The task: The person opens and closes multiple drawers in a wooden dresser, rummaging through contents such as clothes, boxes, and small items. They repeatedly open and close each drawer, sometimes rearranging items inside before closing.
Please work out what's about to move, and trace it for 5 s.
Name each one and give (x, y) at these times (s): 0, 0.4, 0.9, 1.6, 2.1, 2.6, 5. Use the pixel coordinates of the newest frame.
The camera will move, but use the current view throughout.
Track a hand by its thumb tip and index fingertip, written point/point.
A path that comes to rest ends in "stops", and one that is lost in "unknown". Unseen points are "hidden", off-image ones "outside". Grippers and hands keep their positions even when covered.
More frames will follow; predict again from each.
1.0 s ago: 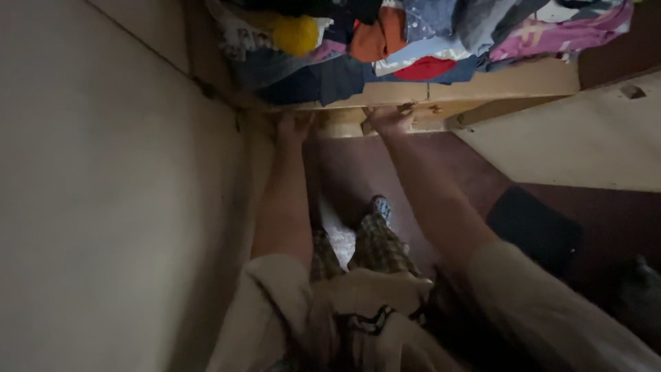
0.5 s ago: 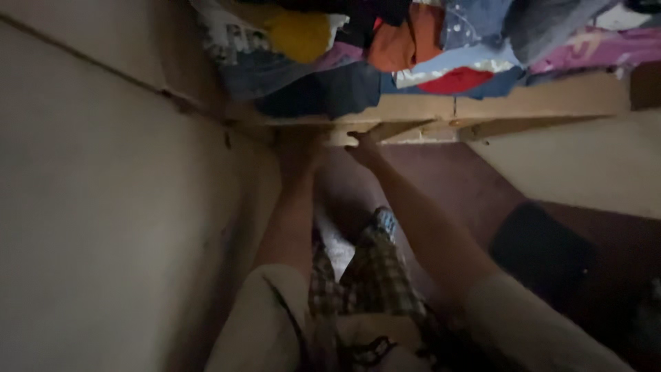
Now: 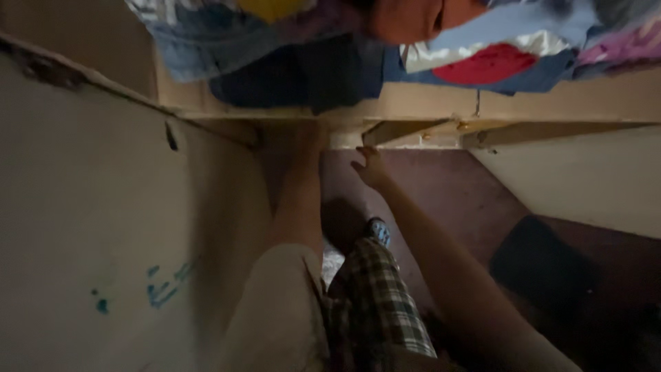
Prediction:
wooden drawer with green-lidded box: (313, 131) (317, 150) (311, 155) (314, 162) (318, 164) (311, 159) (321, 132)
left hand: (315, 120)/(320, 117) (322, 170)/(324, 170) (317, 206)/(317, 209) (320, 221)/(318, 218) (325, 226)/(321, 217) (311, 198)/(304, 189) (336, 99)/(321, 80)
right hand: (349, 162)/(355, 145) (355, 178)/(357, 151) (346, 204)/(351, 198) (357, 215)/(348, 206) (357, 218)/(353, 209) (392, 189)/(384, 206) (369, 84)/(376, 85)

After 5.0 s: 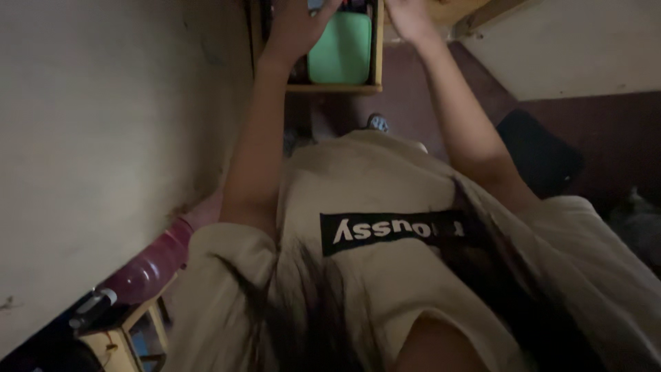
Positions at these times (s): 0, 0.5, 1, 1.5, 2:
left hand: (337, 5)/outside outside outside outside outside

